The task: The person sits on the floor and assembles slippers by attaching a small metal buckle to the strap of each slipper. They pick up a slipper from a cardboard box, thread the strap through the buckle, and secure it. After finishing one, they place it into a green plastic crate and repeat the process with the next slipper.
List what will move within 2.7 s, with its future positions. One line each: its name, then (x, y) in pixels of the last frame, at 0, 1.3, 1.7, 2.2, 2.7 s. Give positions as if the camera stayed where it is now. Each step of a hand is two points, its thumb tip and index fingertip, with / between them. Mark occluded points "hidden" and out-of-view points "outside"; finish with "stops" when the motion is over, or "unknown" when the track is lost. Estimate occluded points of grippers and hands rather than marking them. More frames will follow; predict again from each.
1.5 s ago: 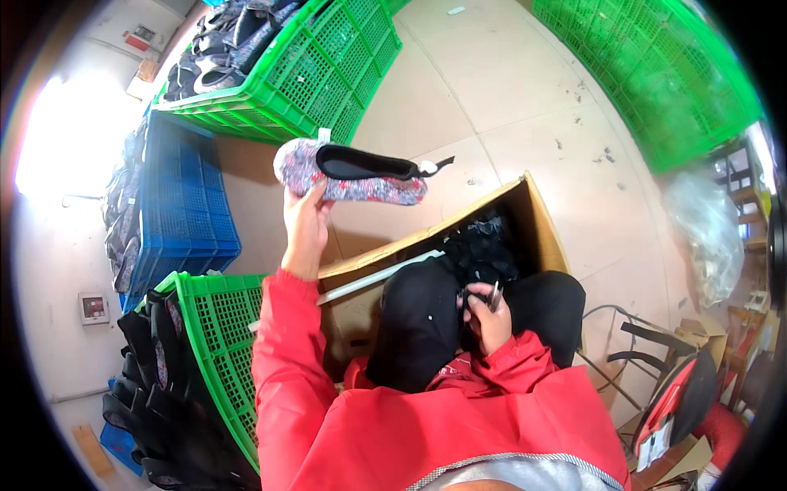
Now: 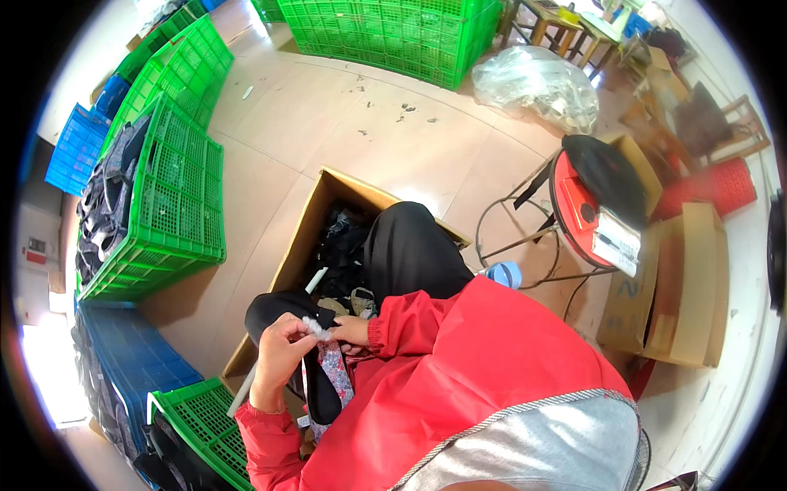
left hand: (315, 340)/(313, 335) (313, 307)/(316, 307) (314, 306)/(318, 307) (297, 304)/(302, 304) (313, 328)/(314, 328)
right hand: (320, 338)/(323, 339) (329, 322)/(335, 326) (329, 321)/(336, 324) (327, 311)/(336, 316) (327, 311)/(334, 321)

